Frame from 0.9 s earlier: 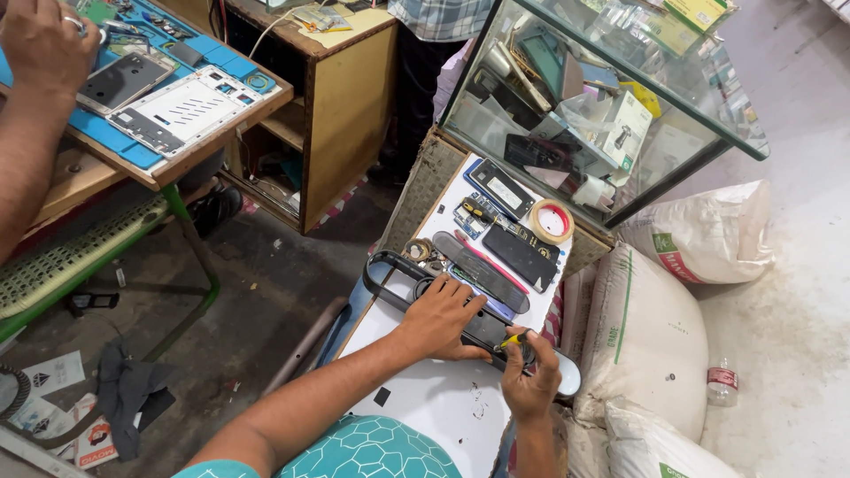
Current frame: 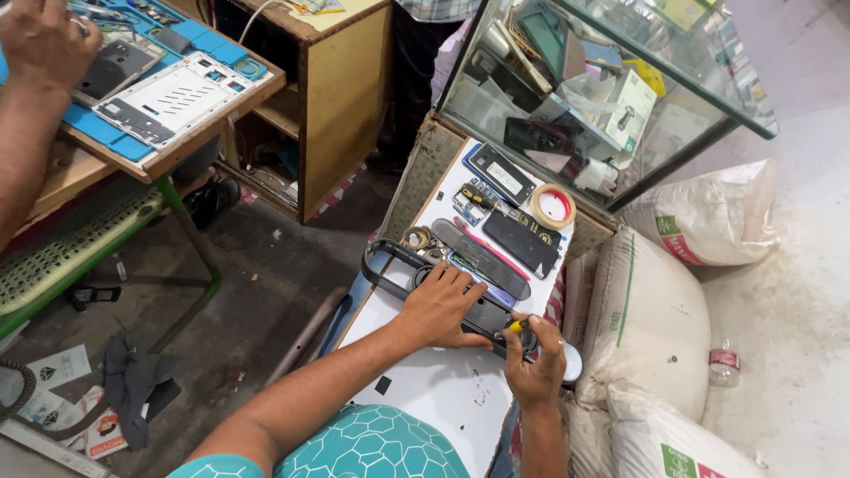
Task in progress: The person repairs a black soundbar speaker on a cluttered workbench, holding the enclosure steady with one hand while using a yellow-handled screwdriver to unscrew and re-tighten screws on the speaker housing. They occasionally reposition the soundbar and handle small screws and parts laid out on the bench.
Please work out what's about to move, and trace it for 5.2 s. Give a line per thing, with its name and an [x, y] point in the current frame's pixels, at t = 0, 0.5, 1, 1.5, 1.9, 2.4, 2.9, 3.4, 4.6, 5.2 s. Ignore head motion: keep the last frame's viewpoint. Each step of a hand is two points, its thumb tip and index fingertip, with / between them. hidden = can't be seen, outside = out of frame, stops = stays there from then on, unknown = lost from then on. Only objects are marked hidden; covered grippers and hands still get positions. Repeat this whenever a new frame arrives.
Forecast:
black soundbar speaker: [471, 311] [472, 314] [472, 314] [470, 313] [470, 313] [469, 315] [468, 312] [474, 330] [486, 328] [485, 325]
yellow-handled screwdriver: [515, 327] [519, 329] [513, 329] [517, 331] [516, 332] [521, 335] [517, 333] [523, 351] [481, 323] [481, 315]
left hand: [494, 350]/[485, 279] [493, 353]/[485, 284] [491, 352]/[482, 285] [491, 354]/[483, 283] [485, 355]/[487, 284] [460, 344]/[489, 286] [461, 342]/[481, 281] [469, 365]/[489, 303] [462, 346]/[484, 291] [456, 346]/[480, 288]
right hand: [505, 331]/[534, 321] [507, 330]/[536, 324] [506, 335]/[531, 325] [500, 334]/[534, 324] [502, 338]/[532, 328] [504, 337]/[537, 329] [502, 334]/[536, 323] [511, 351]/[552, 347] [466, 324]/[496, 316] [471, 318]/[496, 309]

